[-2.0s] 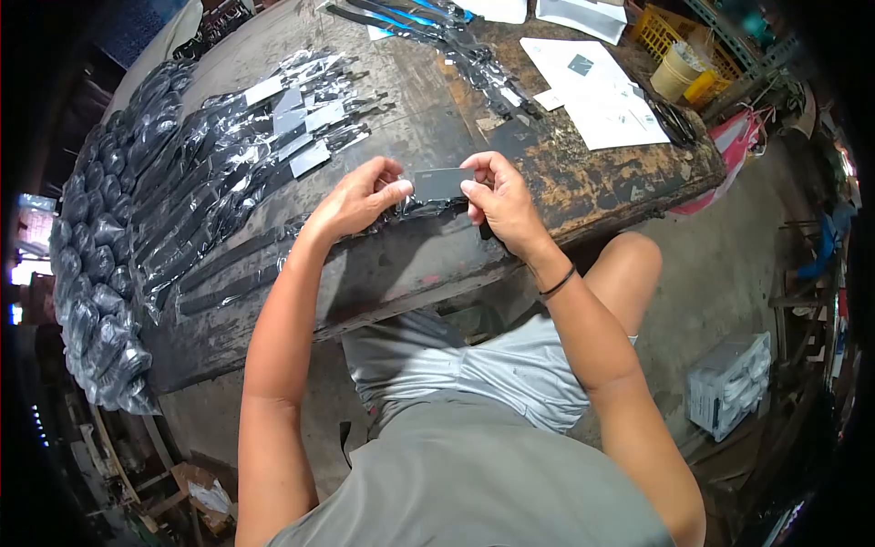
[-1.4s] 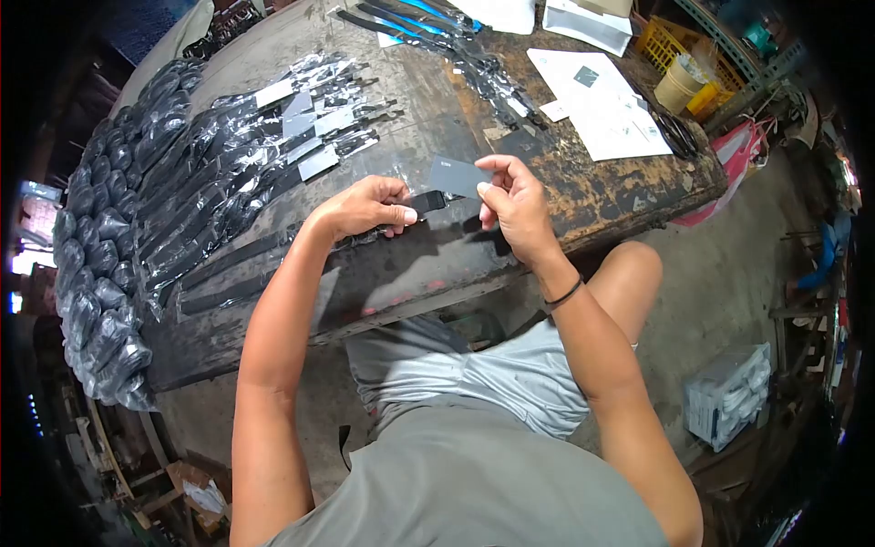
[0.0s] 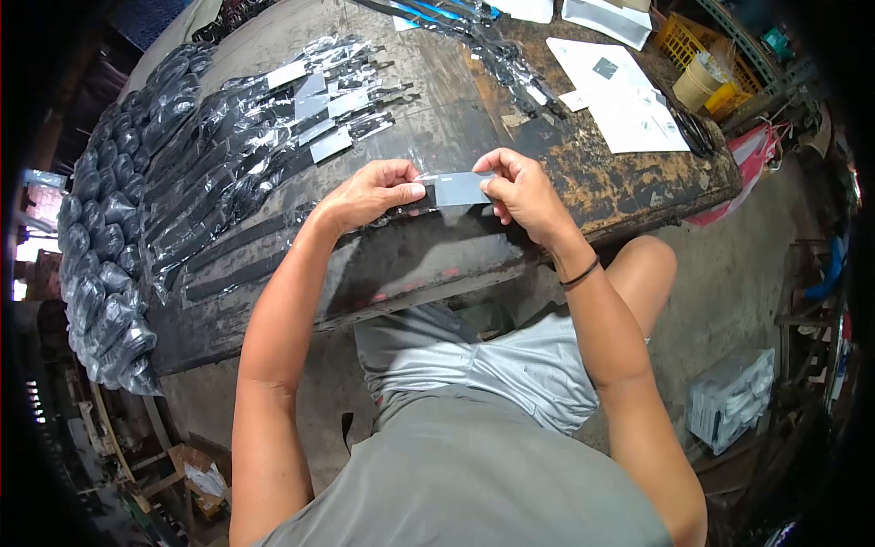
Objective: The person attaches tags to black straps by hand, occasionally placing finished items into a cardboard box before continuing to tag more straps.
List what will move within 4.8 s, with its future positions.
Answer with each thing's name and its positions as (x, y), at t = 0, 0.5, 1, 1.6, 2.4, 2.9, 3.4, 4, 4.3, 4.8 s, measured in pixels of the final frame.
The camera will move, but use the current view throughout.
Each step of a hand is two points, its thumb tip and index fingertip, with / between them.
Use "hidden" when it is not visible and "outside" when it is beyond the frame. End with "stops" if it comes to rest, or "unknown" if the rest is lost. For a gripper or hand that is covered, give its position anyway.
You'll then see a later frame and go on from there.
black strap in clear plastic sleeve: (304, 232) (306, 226) (314, 227) (312, 228) (323, 227) stops
gray rectangular tag: (461, 189) (441, 187) (449, 195) (444, 199) (465, 194) (478, 195) (474, 196) (469, 180) (467, 179) (470, 192)
left hand: (426, 189)/(420, 195) (432, 188)/(426, 191) (448, 199)/(441, 192) (444, 202)/(438, 193) (461, 198)/(444, 195) (470, 203)/(451, 199) (489, 201)/(470, 190) (476, 177)/(455, 180) (471, 179)/(452, 176) (474, 192)/(456, 179)
right hand: (485, 183)/(479, 175) (468, 183)/(470, 173) (472, 195)/(466, 188) (467, 195)/(461, 182) (494, 186)/(506, 185) (497, 183)/(506, 187) (493, 183)/(501, 185) (500, 183)/(518, 157) (494, 182)/(504, 167) (504, 191)/(501, 180)

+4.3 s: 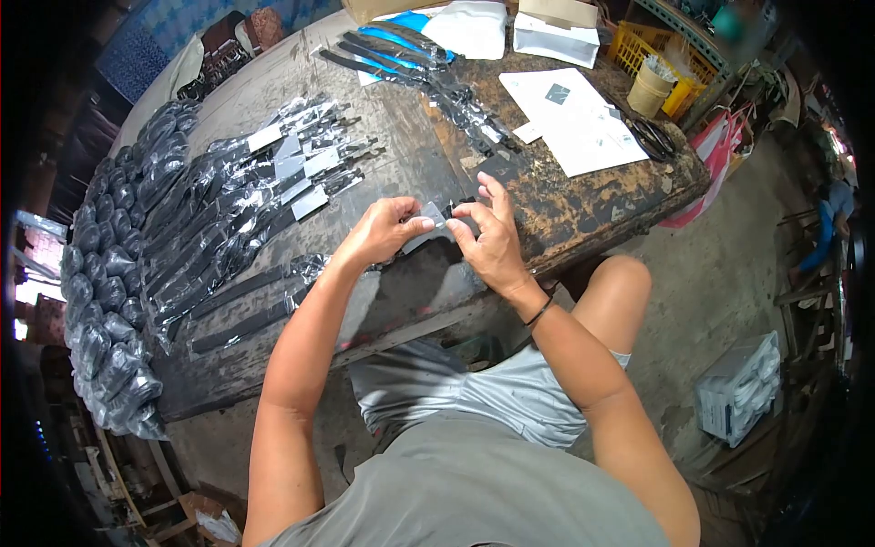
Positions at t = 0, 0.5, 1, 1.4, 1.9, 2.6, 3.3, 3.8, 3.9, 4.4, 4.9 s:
black strap in clear plastic sleeve: (304, 275) (307, 276) (312, 275) (311, 275) (314, 275) (312, 272) (312, 272) (309, 273) (316, 269) (350, 251) (271, 228)
gray rectangular tag: (428, 224) (431, 236) (434, 239) (434, 244) (443, 234) (441, 217) (442, 214) (451, 207) (463, 201) (486, 184) (452, 124)
left hand: (431, 224)/(416, 223) (435, 236)/(420, 225) (445, 232)/(433, 229) (446, 235)/(434, 228) (464, 227)/(458, 214) (444, 225)/(431, 214) (437, 233)/(425, 220) (415, 258)/(398, 218) (401, 259)/(387, 214) (315, 291)/(294, 225) (189, 305)/(183, 270)
right hand: (452, 224)/(460, 209) (461, 231)/(457, 222) (452, 229)/(455, 223) (454, 231)/(460, 221) (461, 216)/(459, 208) (458, 208)/(467, 202) (460, 200)/(461, 201) (480, 185)/(478, 192) (493, 179)/(489, 185) (527, 162)/(519, 163) (502, 97)/(493, 102)

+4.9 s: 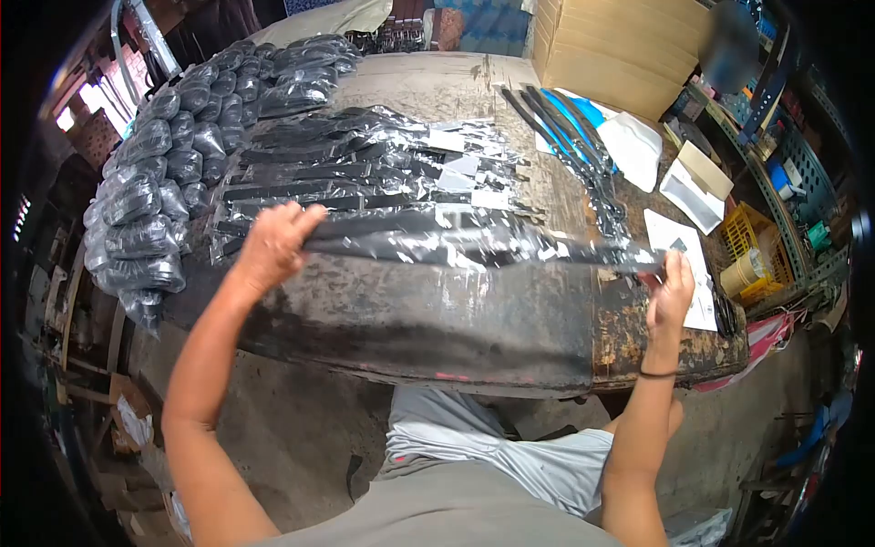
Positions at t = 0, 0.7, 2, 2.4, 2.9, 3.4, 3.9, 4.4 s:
black strap in clear plastic sleeve: (458, 241) (365, 222) stops
gray rectangular tag: (649, 260) (462, 228) stops
black strap in clear plastic sleeve: hidden (597, 169) (790, 178) (661, 232) (425, 296) (443, 298) stops
left hand: (299, 246)/(322, 210) (306, 230)/(282, 199) (681, 447)/(730, 347) (462, 324)/(486, 310) (260, 284)/(283, 237) (434, 349)/(441, 331) (561, 318)/(566, 299) (514, 310)/(522, 315)
right hand: (674, 252)/(664, 251) (600, 192)/(617, 190) unknown

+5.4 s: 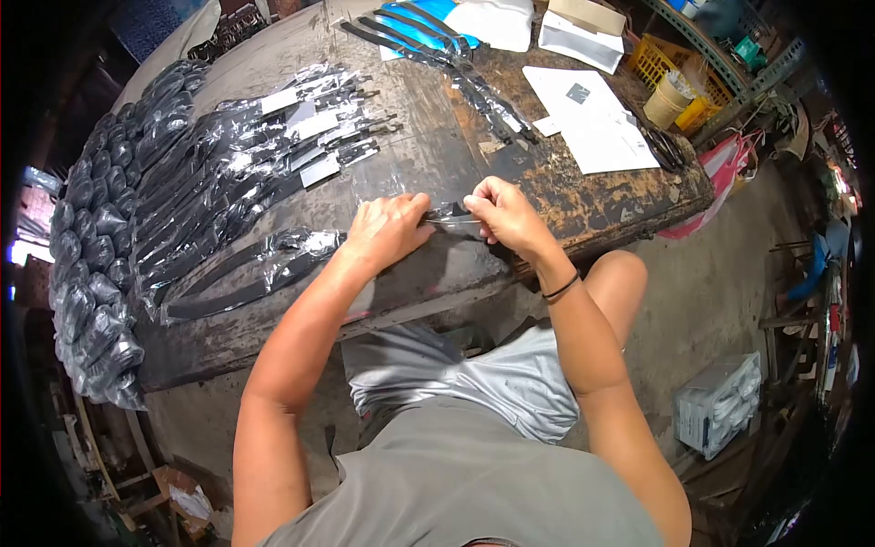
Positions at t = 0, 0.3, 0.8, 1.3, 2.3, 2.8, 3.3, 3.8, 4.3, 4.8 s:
gray rectangular tag: hidden hidden hidden hidden hidden (359, 306) (359, 306) (359, 306) (414, 250) (418, 254)
left hand: (430, 231)/(419, 210) (390, 232)/(376, 219) (395, 230)/(375, 210) (404, 239)/(365, 234) (414, 212)/(382, 224) (432, 218)/(414, 205) (438, 217)/(418, 207) (426, 234)/(420, 226) (428, 225)/(423, 220) (433, 227)/(426, 222)
right hand: (466, 199)/(476, 207) (479, 179)/(478, 190) (447, 197)/(440, 191) (449, 194)/(441, 187) (451, 193)/(442, 188) (449, 206)/(442, 200) (462, 213)/(463, 213) (458, 208)/(452, 205) (447, 223)/(440, 216) (447, 224)/(443, 204)

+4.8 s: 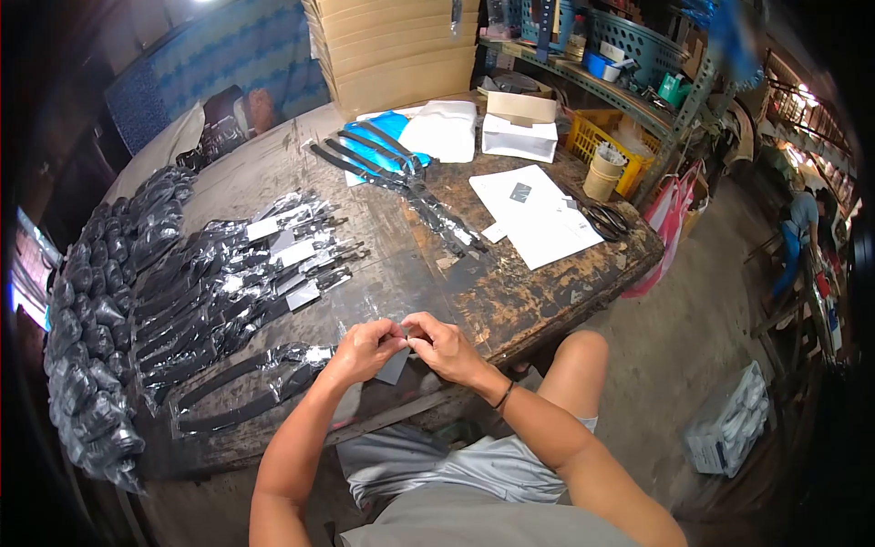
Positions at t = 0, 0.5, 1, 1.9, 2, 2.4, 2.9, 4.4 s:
black strap in clear plastic sleeve: (294, 368) (290, 370) (283, 368) (272, 375) (272, 374) (272, 376) (273, 374) (282, 372)
gray rectangular tag: (392, 365) (394, 368) (402, 342) (406, 327) (404, 328) (400, 337) (388, 339) (382, 348)
left hand: (402, 341)/(396, 337) (406, 346)/(398, 343) (381, 321)/(377, 317) (373, 343)/(369, 342) (372, 342)/(368, 342) (371, 343)/(367, 343) (375, 344)/(370, 345) (387, 347)/(381, 341)

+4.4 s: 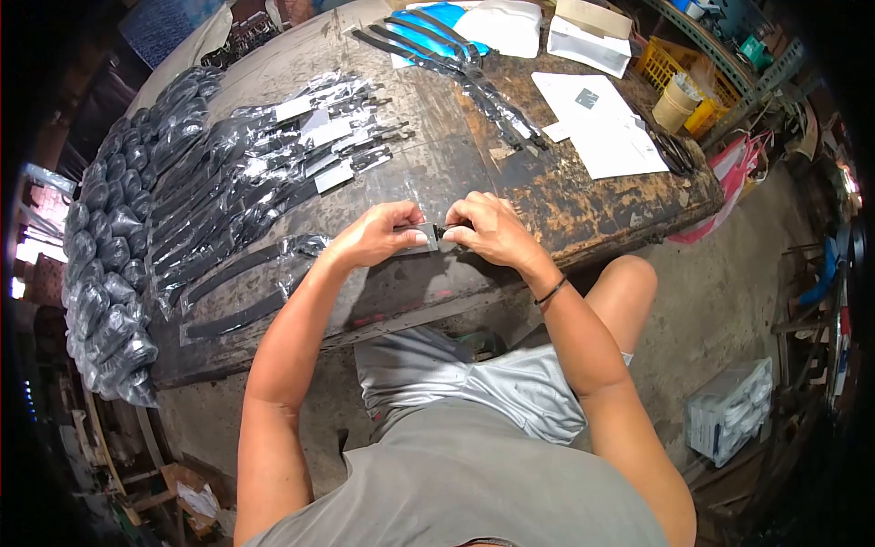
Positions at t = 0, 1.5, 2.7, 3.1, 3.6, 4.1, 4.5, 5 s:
black strap in clear plastic sleeve: (301, 261) (309, 247) (313, 246) (315, 246) (315, 245) (312, 245) (313, 246) (345, 246)
gray rectangular tag: (420, 238) (420, 230) (435, 227) (437, 224) (445, 212) (455, 203) (448, 207) (457, 219)
left hand: (426, 238)/(419, 230) (411, 228)/(409, 214) (433, 237)/(427, 221) (437, 234)/(432, 220) (453, 224)/(445, 212) (451, 209)/(439, 206) (451, 206)/(436, 205) (446, 230)/(435, 200)
right hand: (447, 235)/(455, 218) (447, 244)/(441, 225) (458, 234)/(452, 219) (463, 229)/(461, 213) (480, 206)/(477, 196) (486, 190)/(499, 178) (460, 205)/(466, 198) (476, 192)/(477, 194)

